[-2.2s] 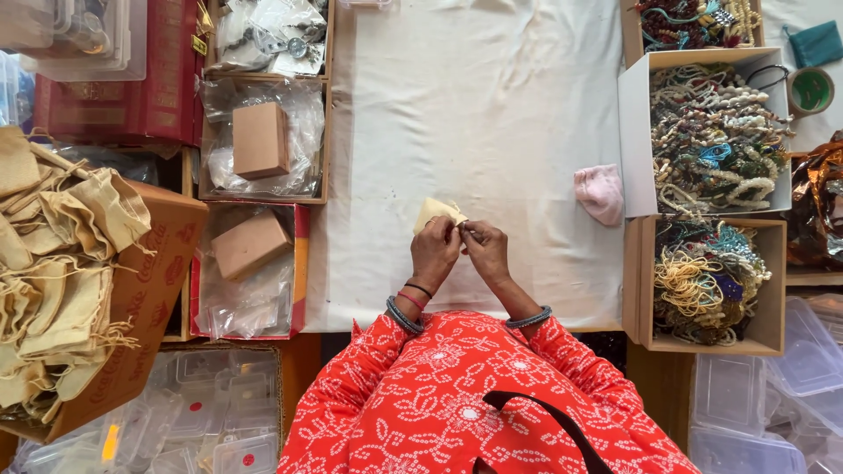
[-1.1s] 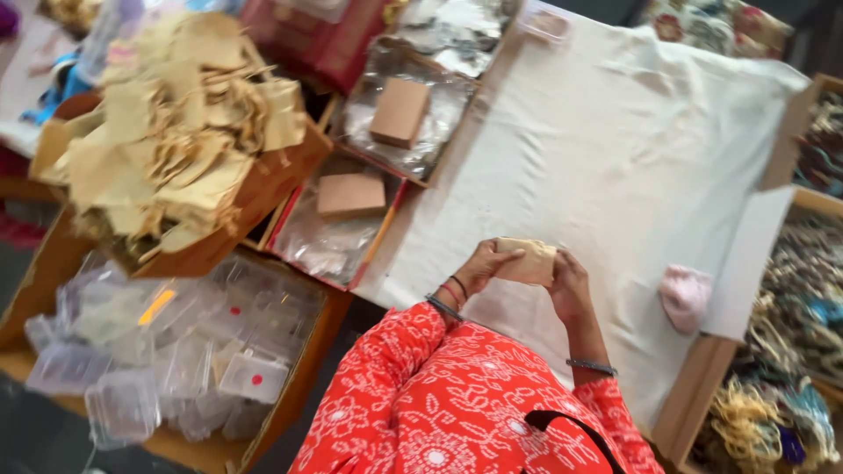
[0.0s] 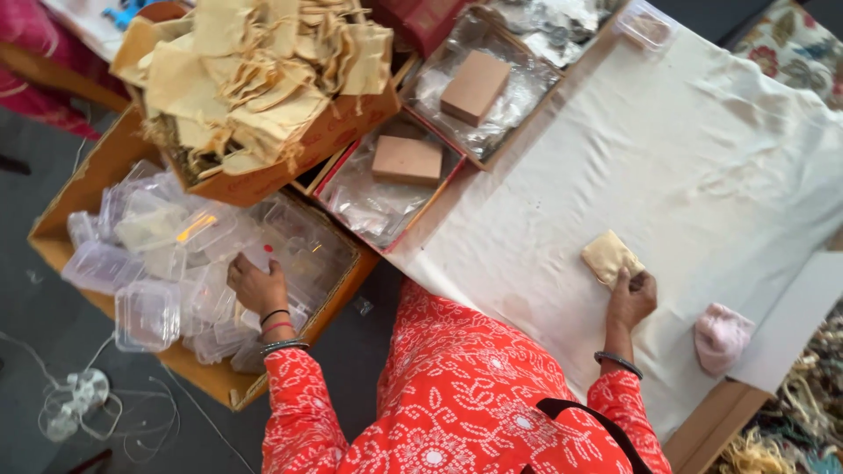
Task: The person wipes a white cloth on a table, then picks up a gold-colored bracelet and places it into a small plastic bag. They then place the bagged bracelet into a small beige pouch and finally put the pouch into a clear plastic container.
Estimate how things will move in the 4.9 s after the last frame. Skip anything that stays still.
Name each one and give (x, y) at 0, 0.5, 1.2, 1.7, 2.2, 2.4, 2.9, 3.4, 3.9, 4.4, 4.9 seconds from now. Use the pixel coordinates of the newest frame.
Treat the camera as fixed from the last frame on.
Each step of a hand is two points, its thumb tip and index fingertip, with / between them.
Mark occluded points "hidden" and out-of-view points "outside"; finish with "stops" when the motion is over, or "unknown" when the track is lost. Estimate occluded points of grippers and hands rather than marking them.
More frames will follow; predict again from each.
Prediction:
small beige drawstring pouch: (611, 258) (625, 261) (675, 271) stops
clear plastic container with red dot: (262, 255) (267, 247) (560, 238) (582, 261) (586, 259) (585, 257) (577, 259) (604, 258) (578, 255) (586, 237) (569, 234)
pale pink wiping cloth: (722, 337) (722, 337) (722, 337) (722, 337) (709, 299) (623, 265) (606, 264) (651, 281) (610, 253) (580, 252) (611, 230)
left hand: (271, 258)/(238, 253) (255, 262)/(249, 254) (543, 243)/(544, 235) (573, 252)/(561, 253) (577, 247)/(569, 242) (575, 248)/(569, 247) (567, 246)/(565, 241) (596, 233)/(602, 233) (566, 254)/(568, 247) (597, 270)/(589, 227) (575, 223)/(584, 223)
right hand: (625, 266)/(634, 271) (631, 270)/(641, 273) (672, 296)/(678, 294) (642, 301)/(657, 299) (686, 308)/(699, 290) (604, 279)/(611, 258) (591, 277)/(592, 256) (654, 290)/(663, 277) (596, 259)/(605, 246) (583, 247)/(583, 237) (601, 239)/(612, 221)

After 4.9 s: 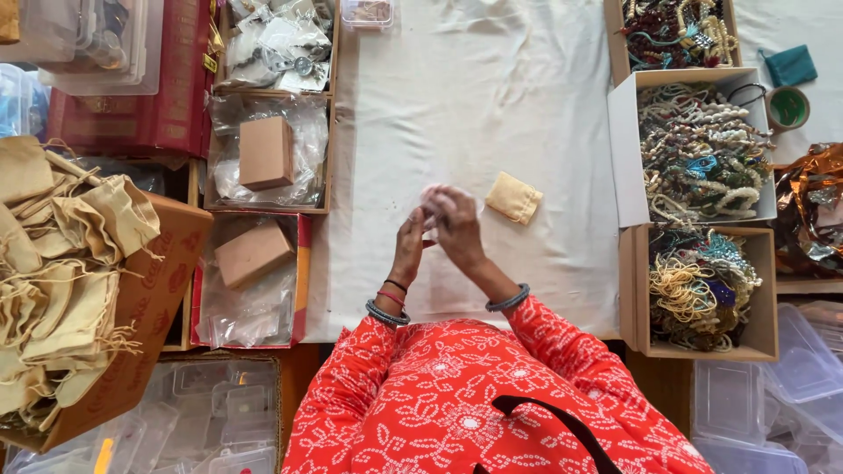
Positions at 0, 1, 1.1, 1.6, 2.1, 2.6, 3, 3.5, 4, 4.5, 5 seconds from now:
clear plastic container with red dot: (432, 215) (415, 206) (416, 203) (413, 203) (416, 198) (427, 179) (417, 193) (415, 191) (427, 188) (423, 185) (418, 205)
pale pink wiping cloth: (444, 200) (442, 206) (456, 196) (434, 200) (430, 225) (438, 192) (428, 240) (420, 243) (440, 210) (428, 243) (427, 216)
left hand: (417, 211)/(431, 202) (384, 189)/(394, 177) (387, 189)/(398, 177) (387, 196)/(413, 194) (420, 196)/(409, 170) (427, 186)/(432, 179) (411, 190)/(420, 180) (401, 178)/(414, 170) (424, 185)/(427, 192) (415, 191)/(424, 183) (402, 192)/(420, 193)
right hand: (443, 211)/(438, 193) (436, 217)/(430, 196) (457, 193)/(465, 172) (433, 221)/(422, 212) (430, 226)/(424, 206) (440, 211)/(427, 196) (424, 244)/(422, 237) (421, 243)/(410, 222) (431, 222)/(423, 213) (429, 227)/(413, 210) (441, 231)/(430, 214)

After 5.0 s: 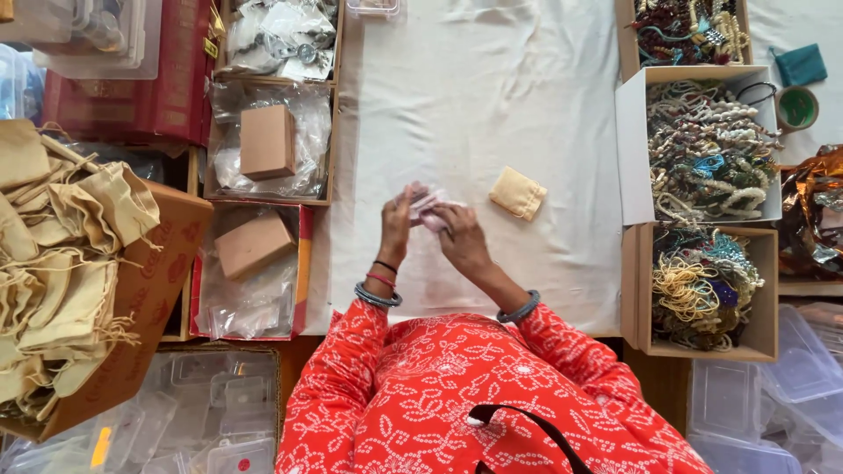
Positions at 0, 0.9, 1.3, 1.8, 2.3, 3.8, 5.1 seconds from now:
small beige drawstring pouch: (518, 192) (518, 192) (518, 192) (518, 192) (518, 192) (487, 223) (472, 225)
clear plastic container with red dot: (421, 200) (429, 200) (425, 205) (437, 195) (443, 183) (441, 176) (441, 176)
pale pink wiping cloth: (431, 212) (438, 249) (553, 212) (580, 231) stops
left hand: (406, 187)/(424, 188) (423, 206)/(431, 199) (401, 185)/(418, 187) (418, 181)/(424, 180) (433, 222)/(423, 201) (475, 222)/(483, 217) (459, 217)/(467, 206)
right hand: (445, 227)/(434, 210) (428, 252)/(422, 243) (553, 218)/(554, 207) (469, 208)/(467, 203) (480, 200)/(483, 197) (501, 227)/(503, 211) (505, 209)/(508, 198)

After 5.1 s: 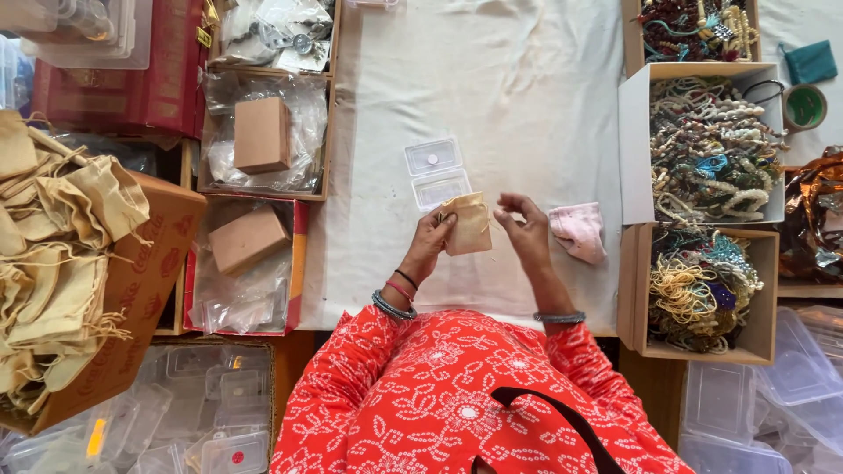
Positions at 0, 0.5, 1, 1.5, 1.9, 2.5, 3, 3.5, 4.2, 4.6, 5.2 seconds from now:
small beige drawstring pouch: (466, 224) (467, 229) (464, 230) (454, 186) (434, 191) (438, 193) (434, 190) stops
left hand: (453, 215)/(461, 204) (444, 211)/(454, 211) (451, 227)/(453, 214) (407, 205)/(402, 191) (416, 208)/(414, 181) (427, 225)/(428, 195) (428, 225)/(432, 197) (419, 193)/(408, 195) (436, 220)/(425, 197) (441, 221)/(430, 191) (442, 223)/(436, 195)
right hand: (499, 207)/(502, 196) (488, 227)/(482, 217) (492, 224)/(479, 218) (467, 184)/(468, 170) (444, 188)/(443, 174) (453, 205)/(451, 186) (447, 212)/(443, 187) stops

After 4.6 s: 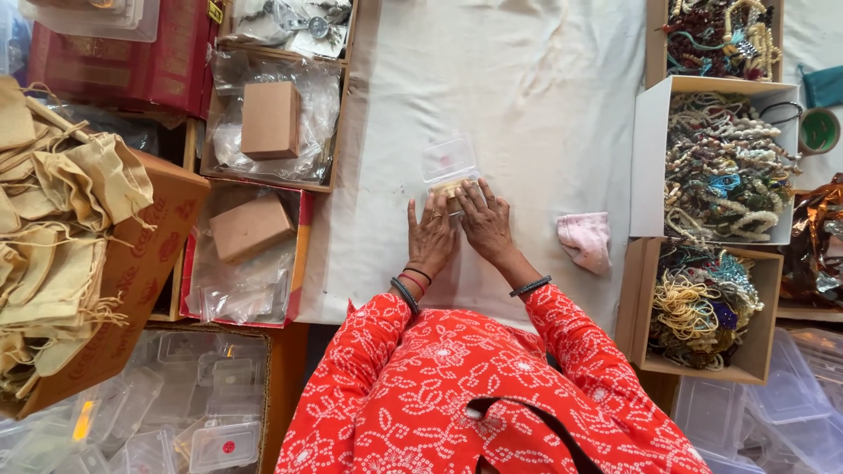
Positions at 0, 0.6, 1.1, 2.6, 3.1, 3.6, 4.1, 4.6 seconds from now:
small beige drawstring pouch: (450, 191) (447, 190) (453, 193) (459, 193) (457, 194) (456, 193) (457, 198) (475, 170)
clear plastic container with red dot: (450, 175) (448, 174) (452, 177) (461, 195) (459, 195) (458, 196) (457, 199) (477, 172)
left hand: (456, 222)/(447, 192) (457, 225)/(453, 196) (442, 223)/(451, 200) (451, 217)/(440, 186) (451, 220)/(430, 181) (449, 217)/(429, 182) (444, 222)/(430, 186) (442, 216)/(421, 179)
right hand: (463, 217)/(458, 189) (461, 214)/(456, 190) (469, 153)/(481, 130) (475, 201)/(477, 183) (475, 217)/(473, 183) (472, 213)/(469, 183) (469, 205)/(482, 186) (496, 187)/(503, 175)

